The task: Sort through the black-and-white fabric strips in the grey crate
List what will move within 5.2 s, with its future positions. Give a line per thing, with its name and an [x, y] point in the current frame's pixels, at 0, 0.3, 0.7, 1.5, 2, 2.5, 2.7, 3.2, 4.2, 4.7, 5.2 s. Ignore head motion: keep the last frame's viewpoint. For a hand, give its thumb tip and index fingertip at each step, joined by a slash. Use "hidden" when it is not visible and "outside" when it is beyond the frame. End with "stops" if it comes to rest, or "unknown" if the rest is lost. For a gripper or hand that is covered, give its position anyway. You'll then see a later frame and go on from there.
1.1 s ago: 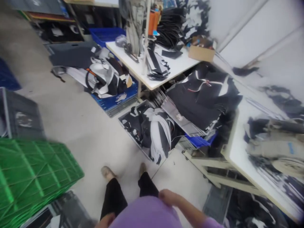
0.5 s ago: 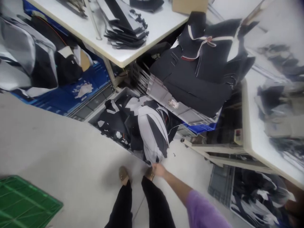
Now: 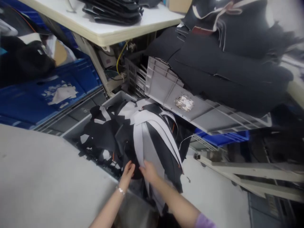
bunch of black-and-white fabric strips: [153, 149] [151, 150] [142, 157] [134, 161] [131, 168] [129, 176] [128, 177] [129, 177] hidden hidden [127, 176]
left hand: [134, 165]/[132, 162] [140, 154]/[136, 151] [116, 161]/[120, 160] [108, 174]/[110, 172] [114, 177]/[115, 174] [115, 178]/[115, 173] [116, 178]/[110, 170] [118, 177]/[111, 170] unknown
right hand: [140, 167]/[142, 165] [137, 169]/[138, 169] [144, 161]/[148, 154] [146, 168]/[152, 157] [112, 197]/[112, 186] [137, 172]/[133, 168] [119, 193]/[115, 190] [132, 179]/[128, 175] unknown

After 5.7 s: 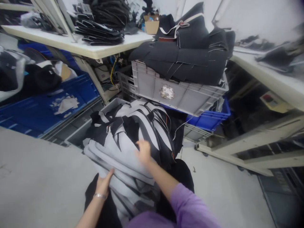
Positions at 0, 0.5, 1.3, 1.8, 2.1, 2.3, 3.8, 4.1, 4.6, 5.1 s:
bunch of black-and-white fabric strips: [128, 165] [127, 164] [126, 163] [119, 166] [124, 164] [122, 165] [124, 164] [123, 160] [123, 159] [124, 156]
left hand: [112, 168]/[108, 167] [113, 169]/[107, 168] [113, 169]/[108, 168] [114, 169]/[96, 164] [125, 158]/[124, 153] [125, 159]/[123, 153] [126, 160]/[134, 156] [128, 157]/[138, 149] [127, 165]/[135, 159] [126, 164]/[135, 158]
right hand: [138, 152]/[139, 147] [127, 173]/[126, 168] [137, 140]/[141, 137] [124, 161]/[125, 158] [148, 149]/[147, 143] [164, 139]/[166, 134] [166, 139]/[166, 138] [145, 157]/[146, 156] [166, 133]/[167, 133] [165, 133]/[168, 133]

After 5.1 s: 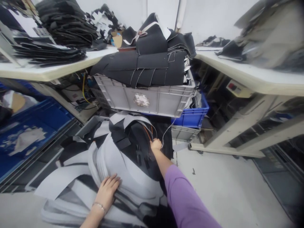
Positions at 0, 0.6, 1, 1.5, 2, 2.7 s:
left hand: [108, 194]/[121, 182] [112, 175]/[122, 160] [113, 184]/[121, 179] [119, 173]/[123, 172] [116, 176]/[120, 163] [108, 190]/[120, 177]
right hand: [152, 141]/[155, 140] [135, 173]/[135, 173] [150, 141]/[151, 139] [134, 171]/[134, 170] unknown

